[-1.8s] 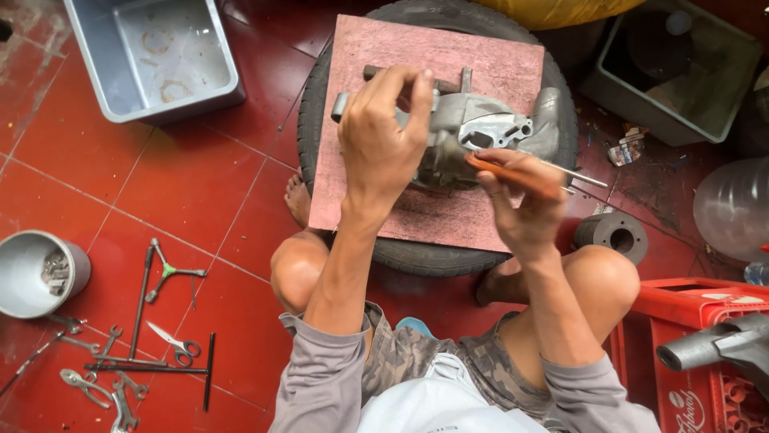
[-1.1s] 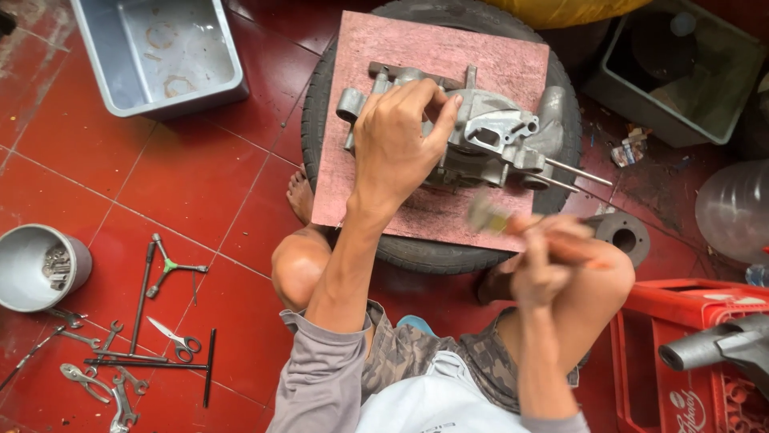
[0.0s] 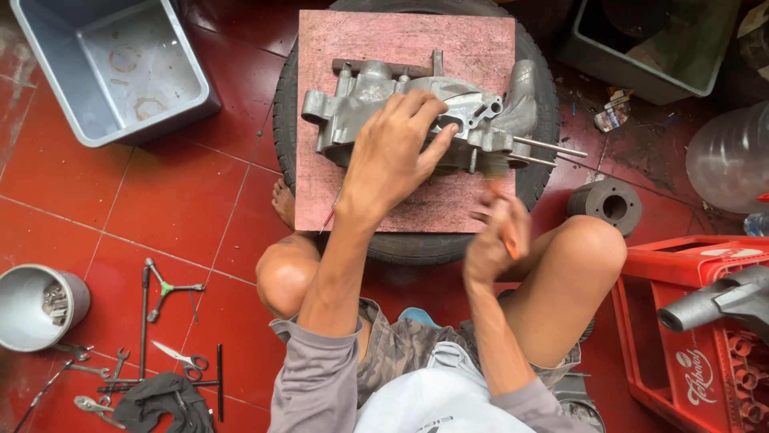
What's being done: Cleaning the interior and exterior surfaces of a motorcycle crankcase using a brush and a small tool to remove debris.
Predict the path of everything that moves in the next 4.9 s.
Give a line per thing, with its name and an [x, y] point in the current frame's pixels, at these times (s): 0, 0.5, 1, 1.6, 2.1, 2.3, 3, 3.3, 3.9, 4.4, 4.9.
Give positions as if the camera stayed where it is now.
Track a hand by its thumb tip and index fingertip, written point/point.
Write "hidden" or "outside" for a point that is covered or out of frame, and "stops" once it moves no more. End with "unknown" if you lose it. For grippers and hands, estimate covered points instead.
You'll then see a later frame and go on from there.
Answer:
orange-handled paintbrush: [501, 204] [515, 199] [511, 202] [496, 218] [559, 180] [592, 185] [596, 197] [568, 192] [613, 206] [574, 200] [504, 198]
gray metal motorcycle crankcase: [421, 118] [425, 119] [427, 118] [432, 117] [433, 117] [440, 119] [452, 118] stops
left hand: [449, 127]/[442, 111] [449, 130]/[444, 116] [449, 130]/[441, 121] [447, 129]/[442, 121] [441, 128]/[440, 121] [439, 124]/[442, 122] [442, 120]/[445, 121] [440, 120]/[443, 122] [444, 124]/[445, 125] stops
right hand: [503, 199]/[502, 191] [521, 194]/[518, 188] [528, 203]/[519, 197] [501, 216]/[492, 207] [558, 171]/[546, 159] [595, 182]/[588, 176] [604, 192]/[598, 185] [570, 202]/[554, 187] [611, 203]/[606, 197] [570, 197]/[565, 188] [496, 195]/[494, 189]

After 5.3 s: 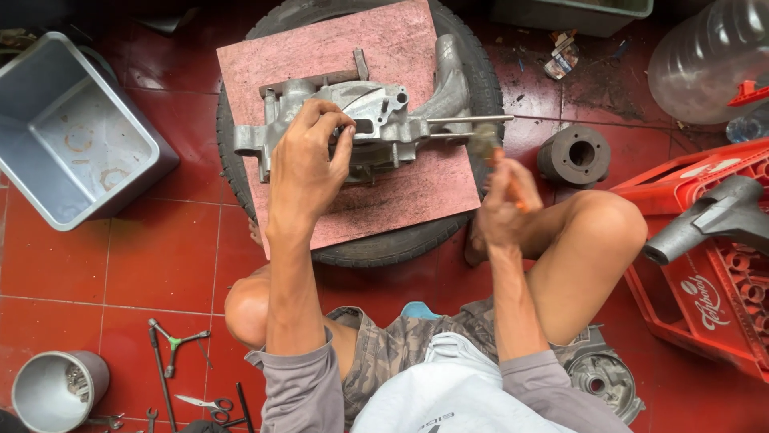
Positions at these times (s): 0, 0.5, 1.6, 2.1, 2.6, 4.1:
orange-handled paintbrush: [503, 168] [477, 155] [531, 178] [487, 175] [447, 176] [495, 197]
right hand: [504, 162]/[496, 160] [486, 144]/[472, 146] [544, 183]/[538, 169] [505, 178]/[497, 166] [464, 180]/[449, 168] [505, 199]/[502, 190]

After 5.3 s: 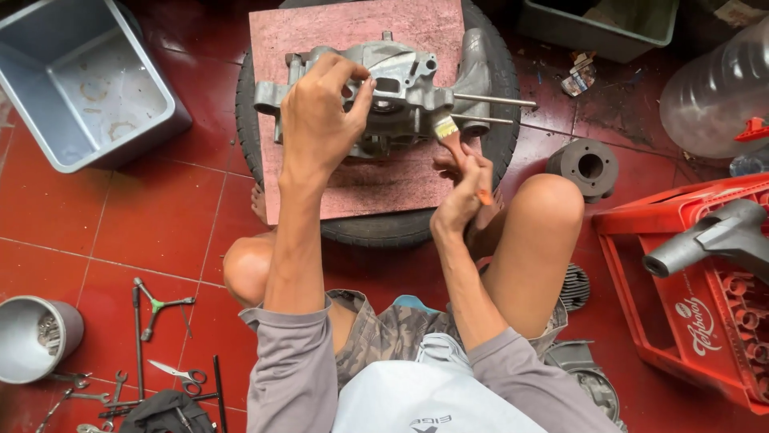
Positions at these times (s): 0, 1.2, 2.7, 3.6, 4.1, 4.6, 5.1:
orange-handled paintbrush: [463, 156] [403, 199] [363, 161] [333, 173] [361, 184] [379, 185] [408, 189]
gray metal motorcycle crankcase: [375, 99] [327, 160] [296, 139] [348, 114] [342, 111] [342, 121] [342, 120]
left hand: [364, 83]/[361, 78] [286, 73]/[286, 79] [268, 82]/[259, 95] [312, 118]/[308, 109] [307, 115]/[303, 108] [308, 116]/[305, 109] [304, 113]/[304, 103]
right hand: [474, 162]/[464, 147] [408, 197]/[402, 200] [380, 162]/[355, 153] [343, 171]/[330, 159] [371, 197]/[361, 190] [380, 200]/[372, 194] [415, 206]/[406, 194]

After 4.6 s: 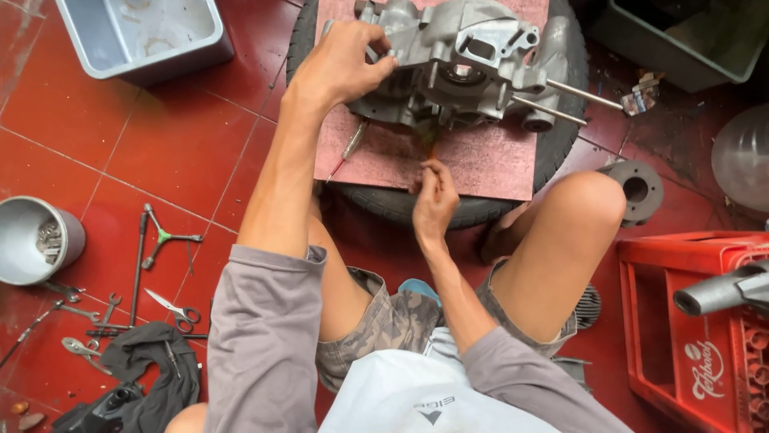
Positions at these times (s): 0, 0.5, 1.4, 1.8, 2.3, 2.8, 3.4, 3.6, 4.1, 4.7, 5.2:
orange-handled paintbrush: [430, 156] [461, 166] [448, 174] [600, 33] [532, 4] [335, 1] [312, 34] [309, 30] [352, 82] [454, 165] [449, 172]
left hand: [385, 62]/[382, 55] [383, 59]/[383, 48] [384, 56]/[384, 44] [373, 51]/[363, 63] [339, 62]/[338, 57] [324, 83]/[340, 86] [262, 29]/[285, 39] [259, 25]/[285, 37] [290, 24]/[302, 29] [370, 111]/[347, 67] [422, 190]/[422, 169]
right hand: [427, 172]/[420, 164] [465, 186]/[459, 172] [469, 178]/[460, 177] [624, 24]/[604, 19] outside outside [292, 37]/[297, 33] [291, 26]/[285, 20] [330, 49]/[331, 67] [483, 164]/[469, 170] [449, 169]/[447, 171]

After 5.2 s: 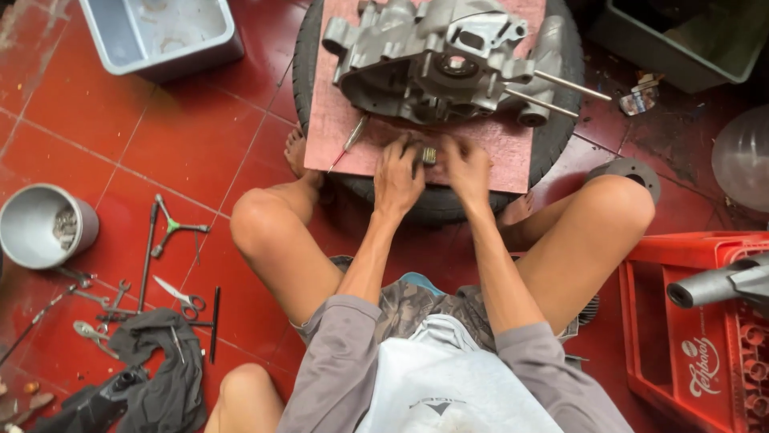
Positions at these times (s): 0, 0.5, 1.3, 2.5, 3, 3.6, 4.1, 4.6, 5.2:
small clear screwdriver with red cap: [352, 138] [336, 162] [523, 87] outside outside outside outside outside outside
left hand: [419, 168]/[419, 147] [341, 174]/[330, 164] [520, 98]/[536, 71] [538, 27]/[545, 9] [529, 38]/[539, 19] [530, 37]/[537, 12] [534, 34]/[539, 17] stops
right hand: [444, 146]/[443, 150] [353, 150]/[341, 145] [512, 124]/[511, 111] outside outside outside outside outside outside

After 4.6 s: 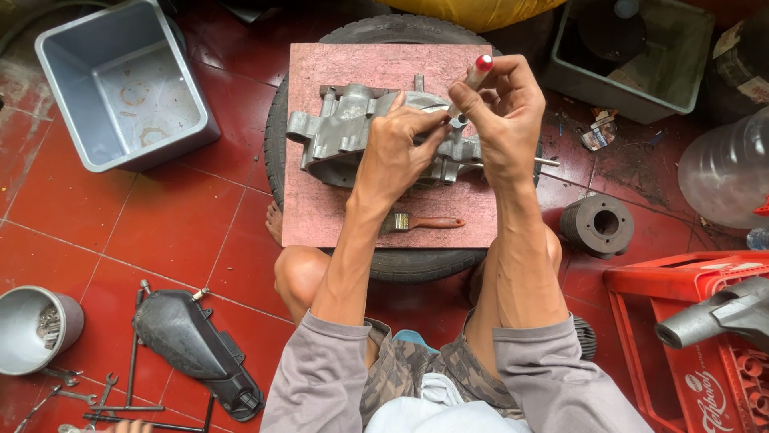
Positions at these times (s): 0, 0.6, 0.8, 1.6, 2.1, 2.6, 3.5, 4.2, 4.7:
small clear screwdriver with red cap: [470, 85] [453, 97] [459, 91] [458, 89] [458, 94] [456, 95] [462, 94] [475, 96] [530, 101]
left hand: [447, 135]/[452, 115] [448, 135]/[448, 118] [447, 132]/[449, 115] [445, 133]/[449, 117] [446, 132]/[449, 115] [447, 131]/[453, 117] [450, 135]/[452, 119] [469, 126]/[467, 113] [493, 146]/[499, 129]
right hand: [450, 92]/[473, 74] [448, 96]/[451, 72] [452, 94]/[451, 54] [446, 100]/[459, 76] [441, 102]/[460, 77] [452, 95]/[458, 40] [443, 96]/[469, 74] [468, 96]/[466, 58] [568, 80]/[533, 78]

